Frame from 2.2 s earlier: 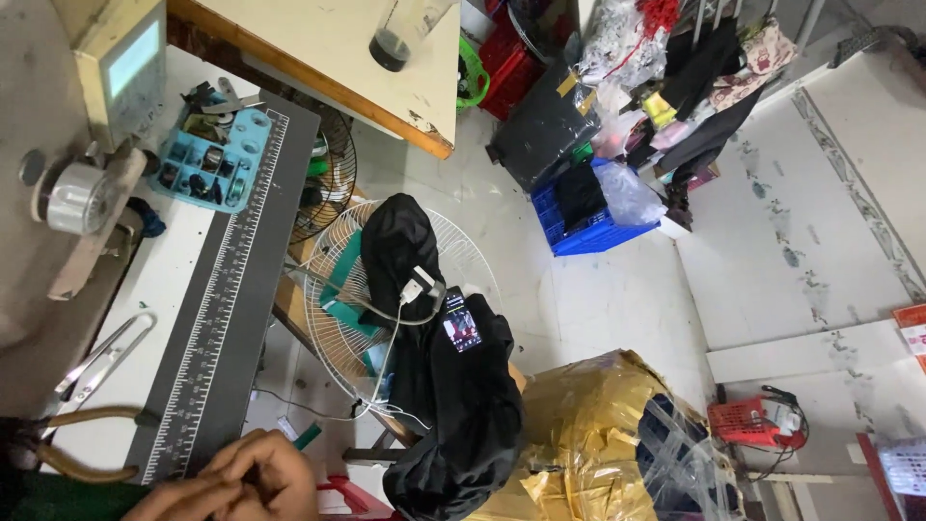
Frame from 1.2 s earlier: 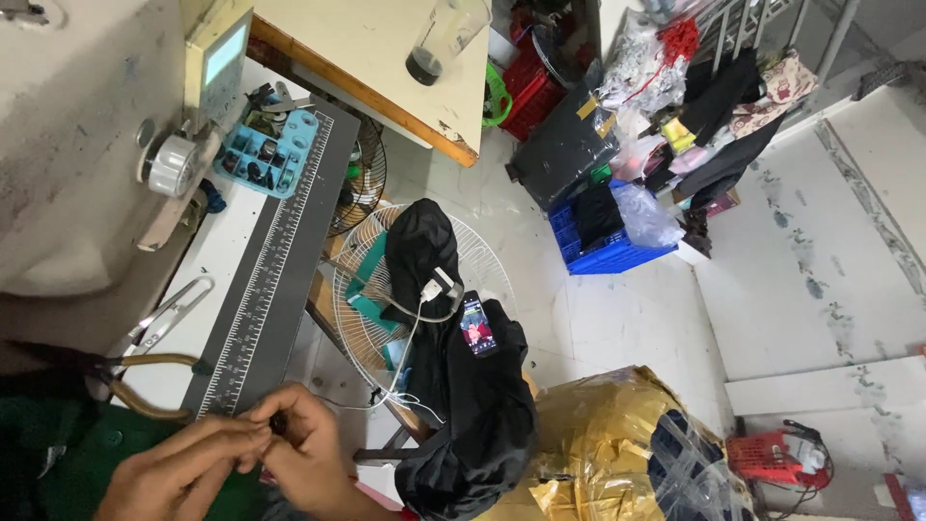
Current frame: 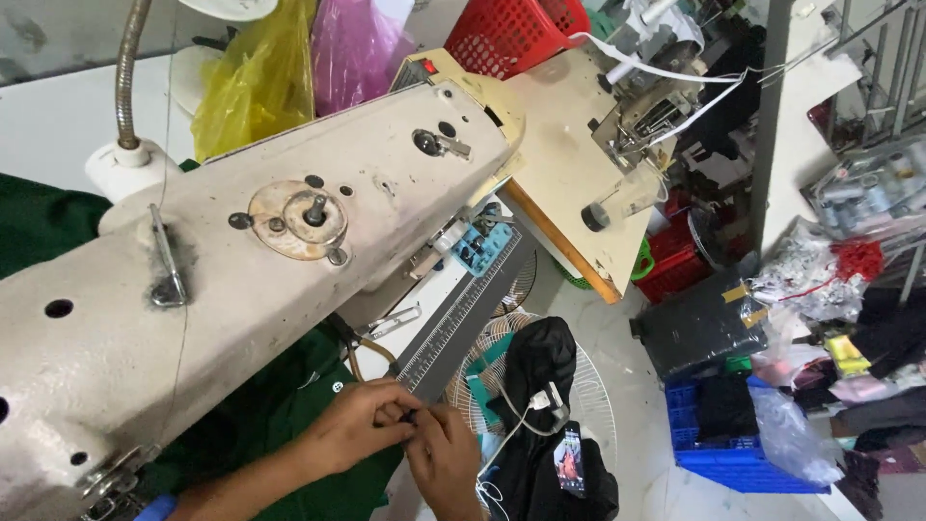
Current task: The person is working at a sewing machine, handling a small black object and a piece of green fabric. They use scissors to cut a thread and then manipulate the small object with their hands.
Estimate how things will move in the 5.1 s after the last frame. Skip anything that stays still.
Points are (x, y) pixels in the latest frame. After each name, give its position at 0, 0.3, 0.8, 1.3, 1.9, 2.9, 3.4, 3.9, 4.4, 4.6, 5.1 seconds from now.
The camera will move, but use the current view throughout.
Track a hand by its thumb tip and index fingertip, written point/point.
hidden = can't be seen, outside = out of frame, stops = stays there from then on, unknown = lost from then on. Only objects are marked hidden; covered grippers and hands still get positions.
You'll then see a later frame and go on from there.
small black and metal part: (409, 415) (405, 424) (404, 424) (413, 427) (410, 395) (379, 275) (385, 262) (407, 274) (390, 283) (395, 306) (415, 427)
left hand: (413, 432)/(420, 412) (408, 434)/(418, 426) (407, 433)/(421, 430) (411, 434)/(428, 417) (409, 407)/(425, 380) (367, 377)/(391, 363) (390, 351)/(402, 345) (423, 330)/(438, 324) (382, 444)/(393, 435) (375, 419)/(385, 400) (384, 475)/(396, 451)
right hand: (419, 426)/(417, 417) (418, 429)/(413, 431) (419, 427)/(415, 437) (430, 434)/(421, 438) (447, 448)/(432, 450) (381, 281)/(385, 269) (385, 267)/(393, 256) (405, 278)/(416, 274) (390, 281)/(393, 274) (395, 312)/(404, 305) (414, 427)/(429, 416)

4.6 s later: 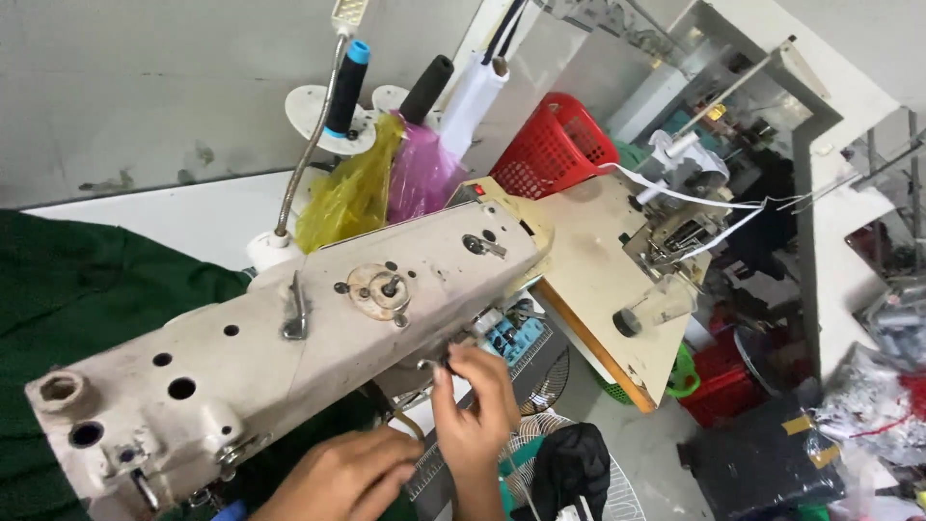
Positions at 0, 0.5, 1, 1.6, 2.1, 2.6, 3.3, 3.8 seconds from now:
small black and metal part: (441, 362) (448, 470) (445, 497) outside outside outside outside outside
left hand: (411, 468)/(421, 453) (419, 505)/(431, 486) outside/(431, 518) outside outside outside outside outside
right hand: (441, 367)/(449, 361) (446, 475)/(460, 463) outside/(442, 505) outside outside outside outside outside

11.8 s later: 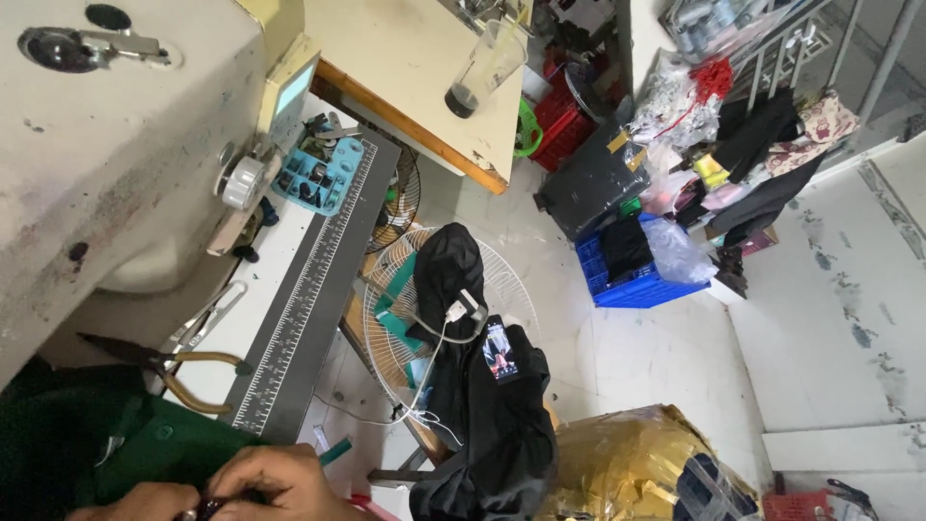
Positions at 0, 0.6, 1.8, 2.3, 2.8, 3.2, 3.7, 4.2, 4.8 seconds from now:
small black and metal part: (207, 508) (241, 500) outside outside (293, 518) stops
left hand: outside/(132, 501) outside/(237, 500) outside outside outside outside outside outside outside
right hand: (218, 510)/(215, 487) (235, 497)/(253, 482) (310, 518)/(315, 496) (316, 506)/(316, 481) (315, 500)/(318, 487) (310, 500)/(315, 489) (311, 502)/(312, 491) (308, 500)/(323, 485) (310, 500)/(333, 474)

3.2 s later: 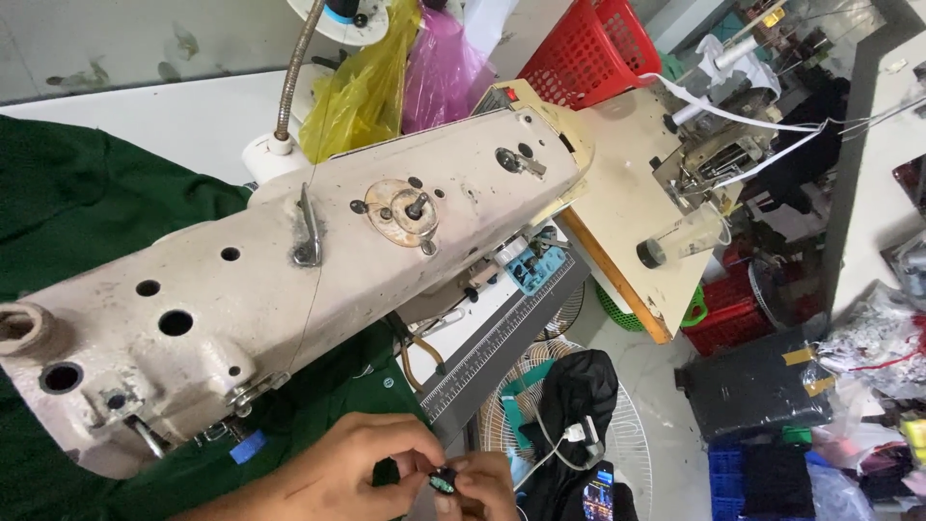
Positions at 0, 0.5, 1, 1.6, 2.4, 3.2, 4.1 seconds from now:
left hand: (425, 474)/(443, 469) (428, 482)/(444, 471) (431, 488)/(446, 468) (430, 489)/(440, 472) (428, 494)/(429, 484) (426, 491)/(424, 482) outside/(450, 497)
right hand: (446, 485)/(455, 478) (452, 483)/(457, 475) (449, 481)/(466, 475) (448, 484)/(475, 472) (469, 506)/(468, 497) (450, 502)/(474, 493) (438, 499)/(471, 485)

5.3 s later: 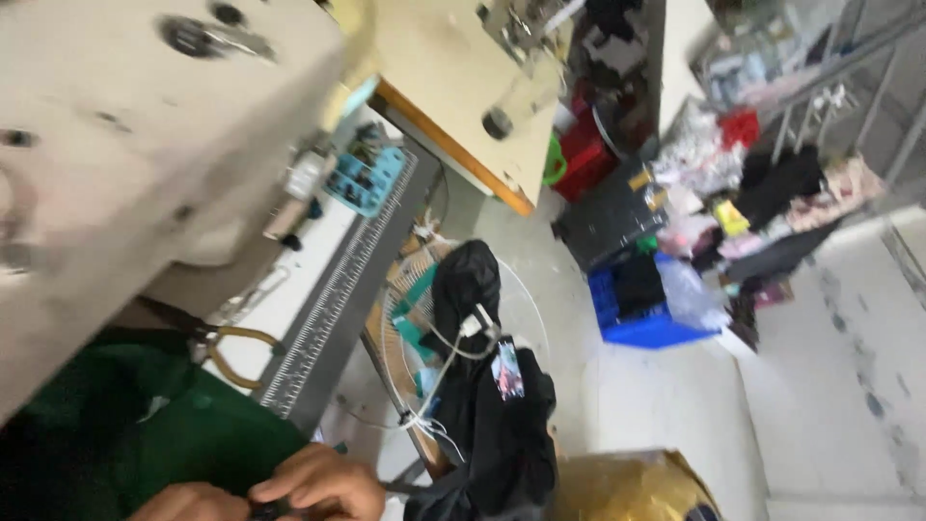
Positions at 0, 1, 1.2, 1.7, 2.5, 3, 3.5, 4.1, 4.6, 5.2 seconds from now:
small black and metal part: (266, 509) outside outside (284, 508) outside outside outside outside outside outside
right hand: (297, 520)/(300, 487) (312, 517)/(333, 479) (307, 516)/(327, 484) (306, 504)/(322, 484) (298, 497)/(318, 467) (302, 502)/(318, 474) outside/(296, 520) outside/(297, 507) outside/(299, 509) outside/(317, 496)

